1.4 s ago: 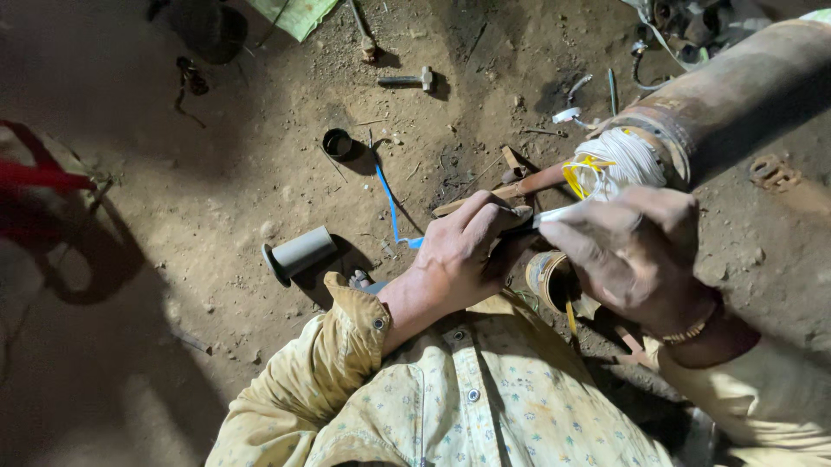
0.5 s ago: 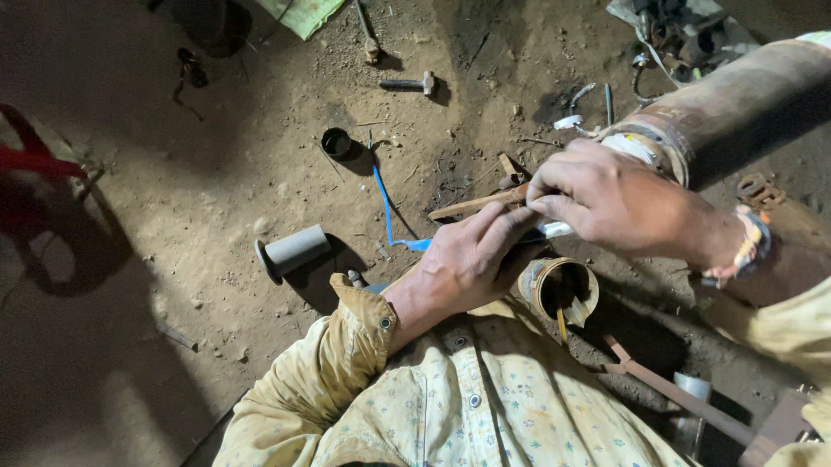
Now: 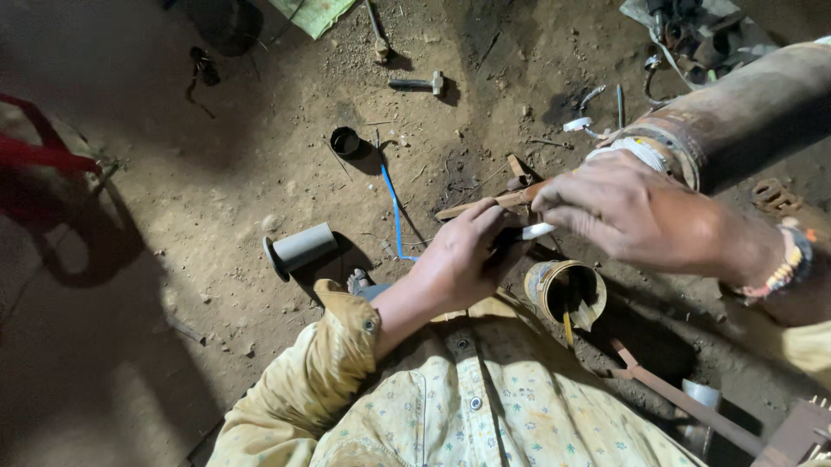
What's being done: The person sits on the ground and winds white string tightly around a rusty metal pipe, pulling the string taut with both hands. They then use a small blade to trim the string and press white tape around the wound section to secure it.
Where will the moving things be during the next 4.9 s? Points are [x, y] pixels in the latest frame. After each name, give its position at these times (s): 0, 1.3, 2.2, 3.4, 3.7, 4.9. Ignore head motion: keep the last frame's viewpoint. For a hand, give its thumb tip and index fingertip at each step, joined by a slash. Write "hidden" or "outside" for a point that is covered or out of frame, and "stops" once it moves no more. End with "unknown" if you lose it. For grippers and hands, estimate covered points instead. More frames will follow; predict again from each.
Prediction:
blue cable spliced to white wires: [474, 244] [472, 226] [489, 232] [458, 239] [448, 243] [454, 272]
left hand: [520, 251]/[518, 227] [496, 216]/[490, 235] [510, 241]/[509, 239] [458, 263]/[458, 252] [432, 274]/[440, 267] [449, 282]/[450, 268]
right hand: [548, 222]/[544, 207] [542, 189]/[545, 181] [568, 228]/[547, 205] [548, 206]/[538, 197] [536, 216]/[530, 201] [567, 143]/[555, 152]

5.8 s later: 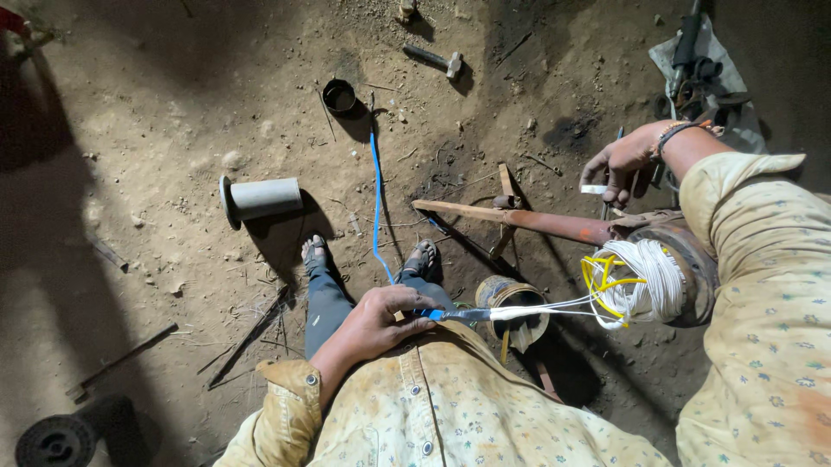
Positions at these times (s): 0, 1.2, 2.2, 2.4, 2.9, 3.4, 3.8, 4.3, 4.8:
blue cable spliced to white wires: [444, 315] [437, 313] [421, 322] [423, 321] [430, 319] [437, 309] [445, 319] [441, 320] [421, 301]
roll of white tape: [595, 189] [487, 348] [453, 309] [455, 311] [452, 342] [440, 310] [437, 300] stops
left hand: [432, 326]/[439, 308] [436, 325]/[443, 308] [419, 338]/[432, 306] [419, 333]/[431, 310] [421, 334]/[432, 312] [429, 321]/[441, 299] [439, 337]/[447, 310] [441, 318]/[432, 319] [413, 319]/[413, 296]
right hand: [589, 216]/[564, 205] [486, 377]/[486, 340] [443, 339]/[448, 293] [442, 342]/[447, 297] [435, 369]/[445, 330] [435, 335]/[449, 314] [437, 329]/[455, 272] [445, 335]/[423, 301] [428, 317]/[421, 291]

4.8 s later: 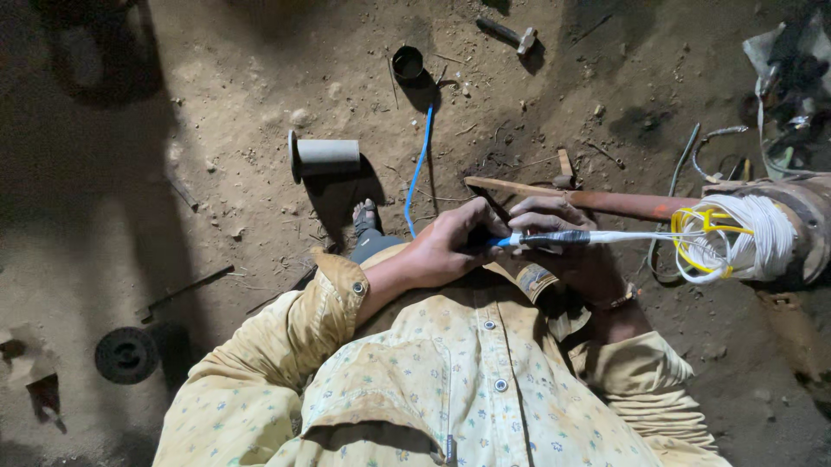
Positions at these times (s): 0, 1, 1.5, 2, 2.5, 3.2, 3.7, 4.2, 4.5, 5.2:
roll of white tape: [522, 246] [512, 245] [519, 229] [533, 249] [516, 253] [521, 222] [533, 247] [513, 238] [522, 223] [543, 273]
left hand: [498, 257]/[501, 234] [503, 276]/[506, 245] [517, 237]/[517, 246] [504, 250]/[489, 244] [499, 257]/[509, 245] [525, 233]/[508, 263] [508, 247]/[500, 241] [510, 258]/[524, 249] [514, 262]/[512, 256] [505, 250]/[511, 235]
right hand: [515, 256]/[514, 227] [520, 266]/[530, 260] [519, 275]/[517, 209] [522, 271]/[523, 234] [523, 265]/[525, 249] [521, 270]/[532, 201] [527, 267]/[527, 226] [525, 262]/[521, 247] [525, 238]/[545, 195] [542, 293]/[540, 252]

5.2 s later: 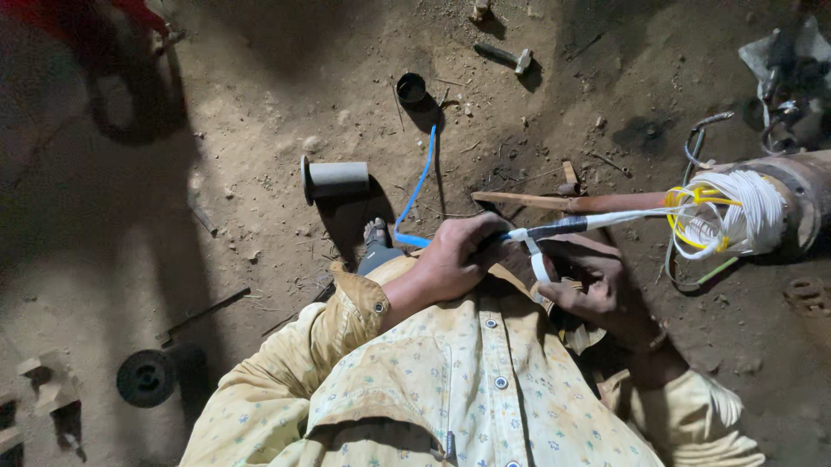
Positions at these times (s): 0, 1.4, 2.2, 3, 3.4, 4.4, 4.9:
blue cable spliced to white wires: [506, 236] [509, 225] [517, 237] [506, 226] [510, 235] [502, 219] [509, 230]
roll of white tape: [544, 270] [526, 202] [532, 206] [551, 258] [535, 226] [537, 208] [529, 205]
left hand: [505, 248]/[510, 234] [509, 239]/[507, 234] [538, 221]/[529, 242] [519, 236]/[526, 215] [526, 242]/[517, 222] [515, 230]/[511, 217] [534, 206]/[535, 210]
right hand: [544, 289]/[540, 250] [552, 279]/[539, 246] [547, 269]/[550, 172] [538, 281]/[546, 257] [579, 270]/[563, 259] [563, 274]/[538, 240] [529, 244]/[535, 190]

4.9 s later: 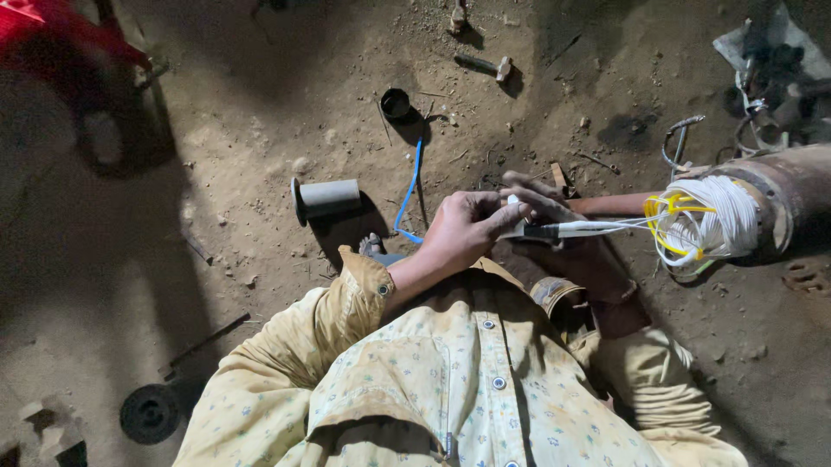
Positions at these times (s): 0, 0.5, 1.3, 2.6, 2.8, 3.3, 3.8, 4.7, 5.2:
blue cable spliced to white wires: [499, 233] [491, 221] [502, 227] [504, 223] [506, 222] [497, 213] [502, 219] [495, 203] [510, 212]
roll of white tape: [515, 208] [527, 228] [525, 199] [522, 195] [528, 211] [545, 251] [538, 191] [539, 233] [547, 201]
left hand: [520, 208]/[522, 212] [506, 231]/[494, 220] [525, 210]/[528, 212] [530, 204]/[532, 202] [529, 207]/[528, 204] [516, 223]/[515, 201] [540, 217]/[537, 208] [520, 209]/[509, 201] [536, 229]/[521, 209]
right hand: [519, 245]/[520, 193] [520, 248]/[520, 212] [530, 248]/[538, 195] [538, 233]/[542, 178] [521, 218]/[517, 195] [538, 269]/[535, 228] [559, 253]/[560, 231] [526, 256]/[536, 216] [578, 253]/[566, 246]

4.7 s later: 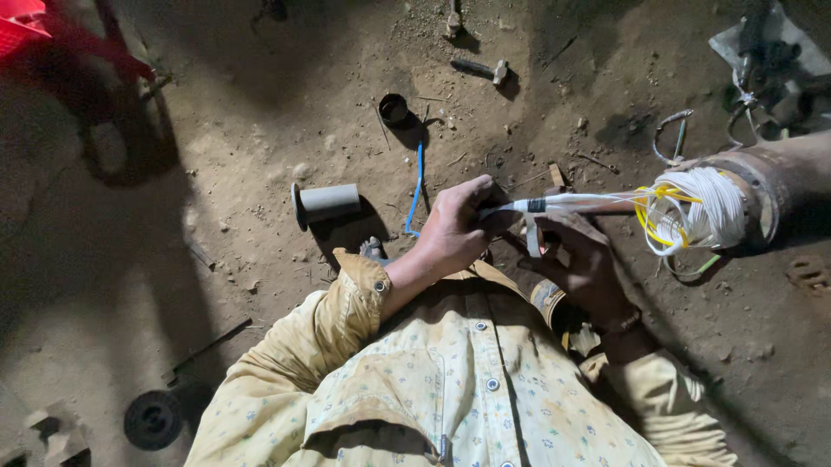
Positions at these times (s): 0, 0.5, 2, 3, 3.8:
blue cable spliced to white wires: [488, 211] [502, 221] [504, 228] [501, 222] [501, 220]
roll of white tape: [534, 240] [538, 209] [538, 203] [546, 254] [534, 208]
left hand: [513, 218]/[501, 209] [528, 237]/[512, 218] [525, 236]/[517, 221] [514, 236]/[512, 213] [529, 218]/[513, 219]
right hand: [521, 263]/[530, 223] [572, 260]/[561, 253] [545, 271]/[545, 239] [549, 275]/[536, 243] [535, 213]/[531, 192]

